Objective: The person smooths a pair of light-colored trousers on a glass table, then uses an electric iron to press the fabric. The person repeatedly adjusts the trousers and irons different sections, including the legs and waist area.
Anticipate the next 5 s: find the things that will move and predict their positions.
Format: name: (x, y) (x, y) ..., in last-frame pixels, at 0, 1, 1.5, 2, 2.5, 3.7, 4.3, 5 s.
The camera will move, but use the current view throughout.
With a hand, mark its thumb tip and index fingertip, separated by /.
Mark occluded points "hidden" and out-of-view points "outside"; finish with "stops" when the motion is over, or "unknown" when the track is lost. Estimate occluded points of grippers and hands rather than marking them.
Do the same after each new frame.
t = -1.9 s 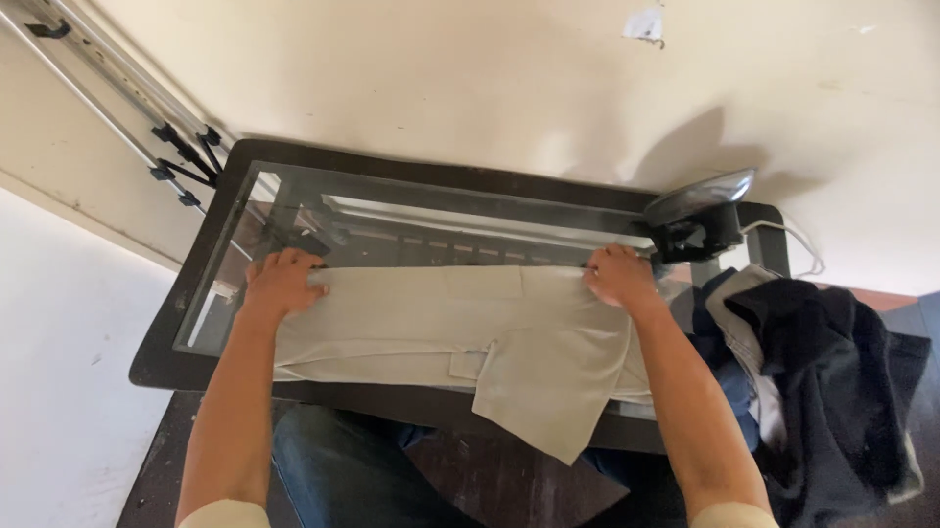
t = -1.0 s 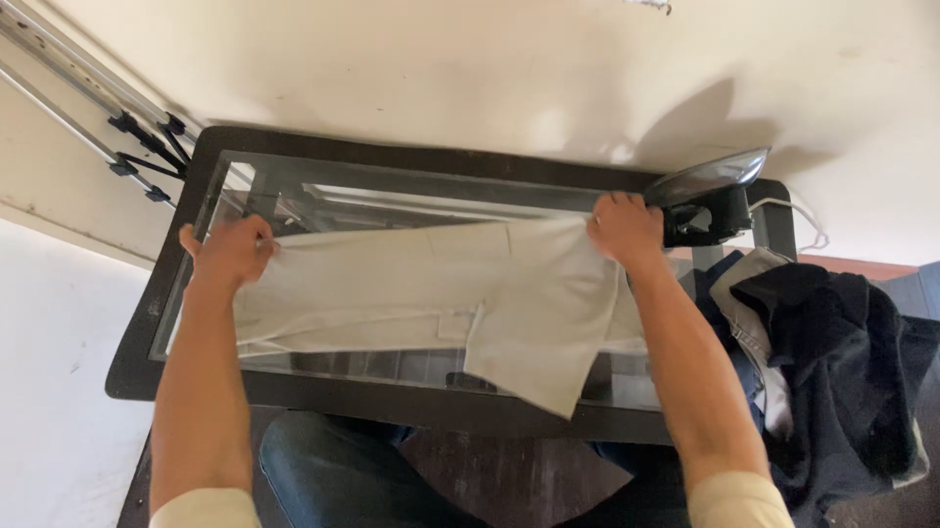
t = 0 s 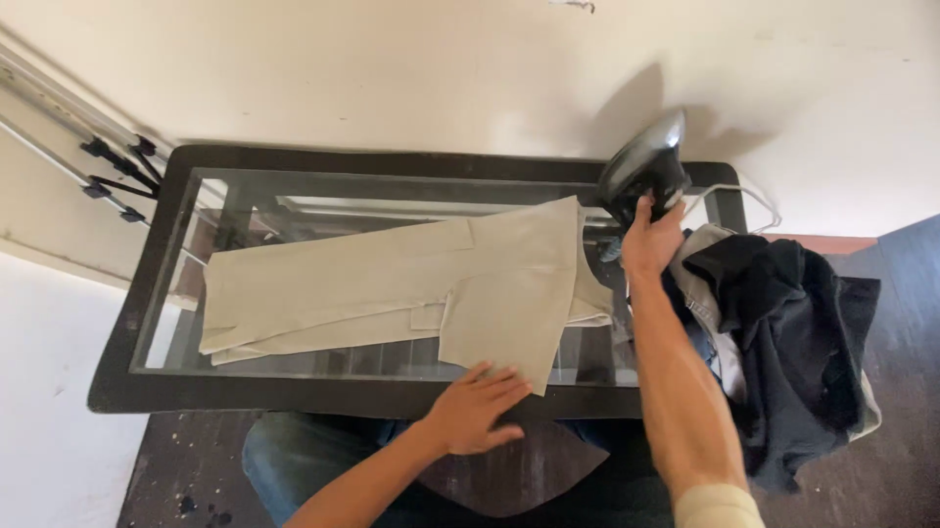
black and silver electric iron: (645, 170) (475, 327) (477, 320) (484, 308) (493, 318) (529, 327) (540, 322) (560, 316)
left hand: (521, 433)/(529, 386) (438, 334)/(429, 340) (437, 333)/(430, 341) (441, 333)/(433, 337) (442, 336)/(433, 339) (491, 323)/(483, 292) (494, 322)/(483, 291) (501, 327)/(485, 293)
right hand: (648, 196)/(668, 198) (493, 331)/(487, 290) (492, 322)/(483, 280) (495, 299)/(488, 261) (505, 315)/(496, 277) (531, 322)/(524, 274) (549, 315)/(544, 275) (574, 304)/(570, 261)

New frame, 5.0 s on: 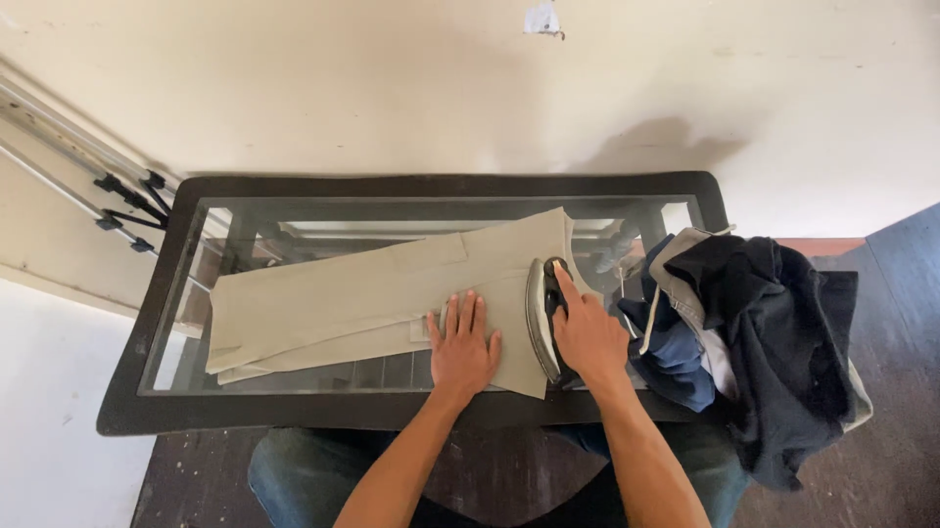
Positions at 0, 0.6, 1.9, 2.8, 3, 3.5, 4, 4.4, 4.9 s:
black and silver electric iron: (552, 318) (549, 322) (557, 318) (573, 322) (593, 315) (539, 313) (513, 328) (510, 312) (513, 319)
left hand: (497, 333)/(481, 302) (499, 338)/(488, 301) (504, 345)/(500, 317) (516, 353)/(517, 316) (531, 346)/(533, 310) (487, 374)/(496, 351) (470, 336)/(462, 305) stops
right hand: (565, 307)/(560, 266) (563, 308)/(555, 268) (572, 304)/(568, 263) (586, 308)/(581, 267) (608, 309)/(610, 260) (549, 302)/(552, 258) (517, 319)/(507, 278) (517, 300)/(504, 263) (519, 311)/(503, 272)

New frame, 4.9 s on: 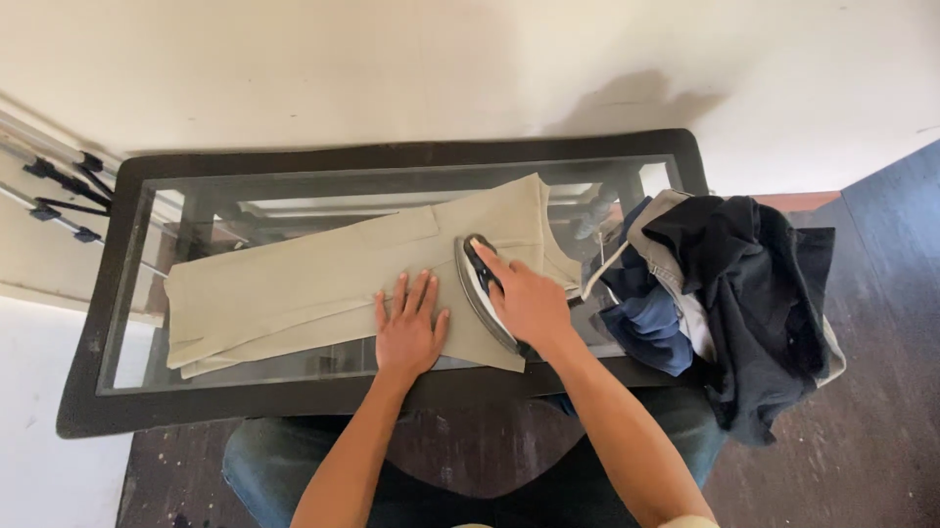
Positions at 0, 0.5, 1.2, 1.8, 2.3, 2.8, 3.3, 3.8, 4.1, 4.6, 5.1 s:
black and silver electric iron: (489, 295) (489, 298) (478, 255) (469, 258) (473, 248) (485, 243) (496, 242) (507, 238) (519, 250) (523, 239) (525, 233)
right hand: (495, 287)/(476, 246) (503, 289)/(485, 251) (482, 244)/(468, 205) (475, 245)/(457, 209) (481, 233)/(467, 195) (497, 222)/(483, 185) (508, 221)/(495, 183) (519, 217)/(505, 178) (536, 233)/(521, 194) (535, 218)/(523, 179) (539, 211)/(527, 174)

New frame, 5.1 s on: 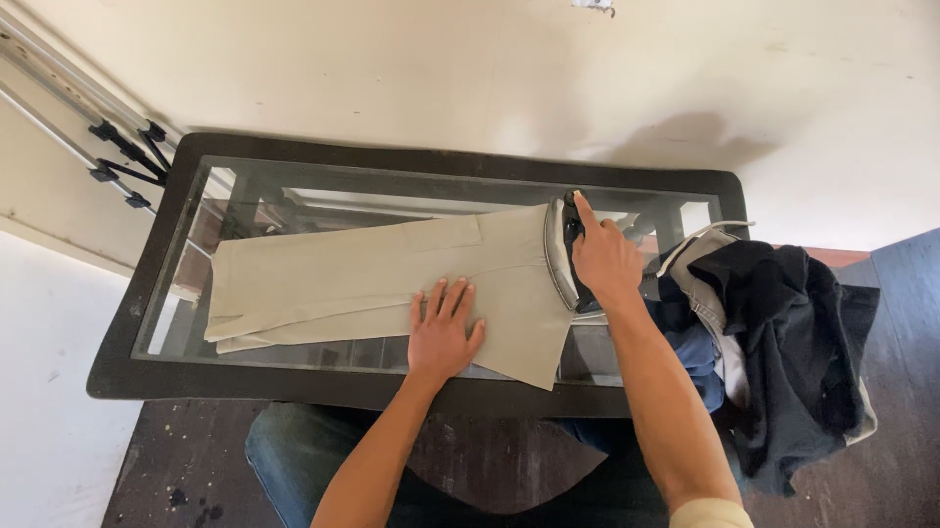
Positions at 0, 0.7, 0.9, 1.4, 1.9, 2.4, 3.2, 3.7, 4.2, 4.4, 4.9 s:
black and silver electric iron: (570, 255) (574, 205) (537, 234) (544, 233) (551, 235) (559, 233) (588, 223) (542, 226) (557, 224) (554, 225) (587, 215)
right hand: (587, 235)/(580, 197) (606, 202)/(599, 175) (561, 222)/(546, 206) (570, 220)/(551, 207) (581, 228)/(561, 211) (590, 224)/(570, 207) (620, 215)/(607, 197) (573, 222)/(561, 201) (587, 213)/(574, 205) (582, 208)/(571, 201) (596, 203)/(596, 164)

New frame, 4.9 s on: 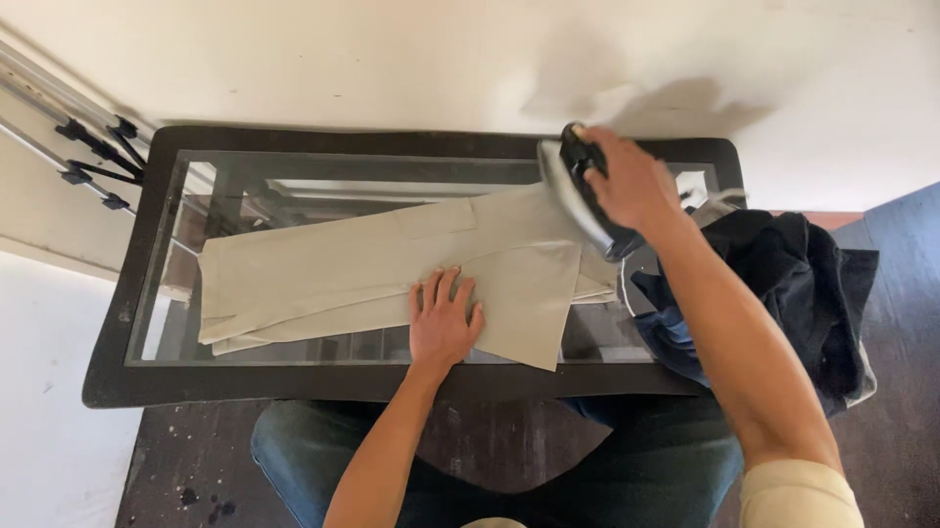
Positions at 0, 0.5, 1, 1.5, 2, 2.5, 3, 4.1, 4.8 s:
black and silver electric iron: (583, 191) (523, 240) (547, 234) (494, 237) (383, 259) (365, 243) (365, 236) (449, 233) (431, 224)
left hand: (477, 305)/(470, 285) (479, 305)/(470, 285) (478, 306)/(469, 285) (370, 300)/(354, 272) (328, 254)/(320, 230) (259, 253)/(228, 239) (298, 260)/(286, 236) stops
right hand: (592, 178)/(590, 138) (530, 216)/(519, 184) (554, 212)/(547, 176) (498, 220)/(491, 194) (394, 250)/(378, 224) (382, 232)/(363, 205) (373, 223)/(357, 194) (458, 223)/(446, 193) (439, 210)/(431, 180)

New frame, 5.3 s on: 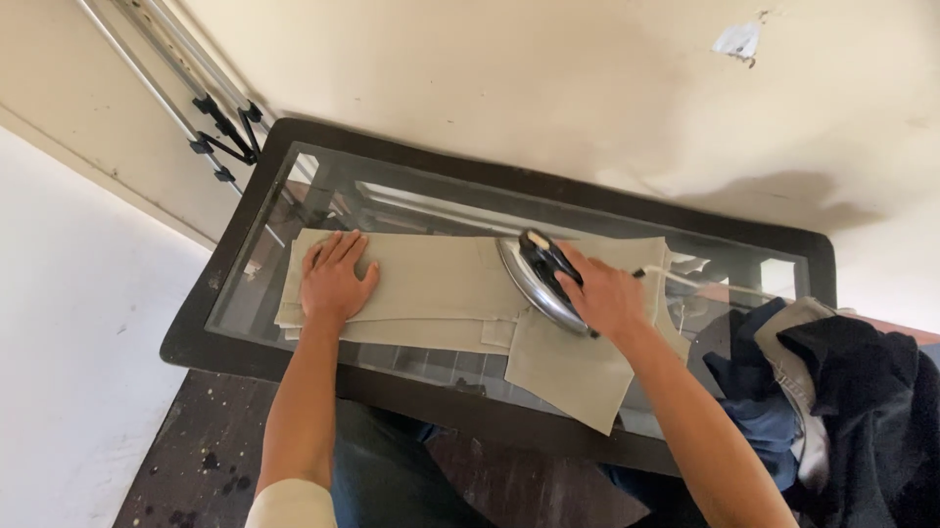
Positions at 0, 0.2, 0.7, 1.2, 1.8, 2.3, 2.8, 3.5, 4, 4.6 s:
black and silver electric iron: (548, 283) (532, 260) (560, 276) (551, 254) (463, 253) (396, 240) (365, 230) (517, 249) (538, 263) (415, 281)
left hand: (373, 265)/(364, 239) (374, 265)/(363, 241) (371, 264)/(360, 239) (373, 263)/(360, 240) (360, 249)/(340, 232) (330, 250)/(311, 233) (327, 248)/(309, 231) (347, 248)/(312, 232) (364, 255)/(357, 234) (350, 300)/(327, 272)
right hand: (560, 276)/(558, 243) (543, 246)/(545, 217) (572, 263)/(577, 235) (565, 238)/(571, 212) (469, 241)/(458, 213) (401, 226)/(389, 201) (366, 215)/(356, 187) (527, 237)/(519, 207) (552, 258)/(548, 229) (418, 268)/(414, 241)

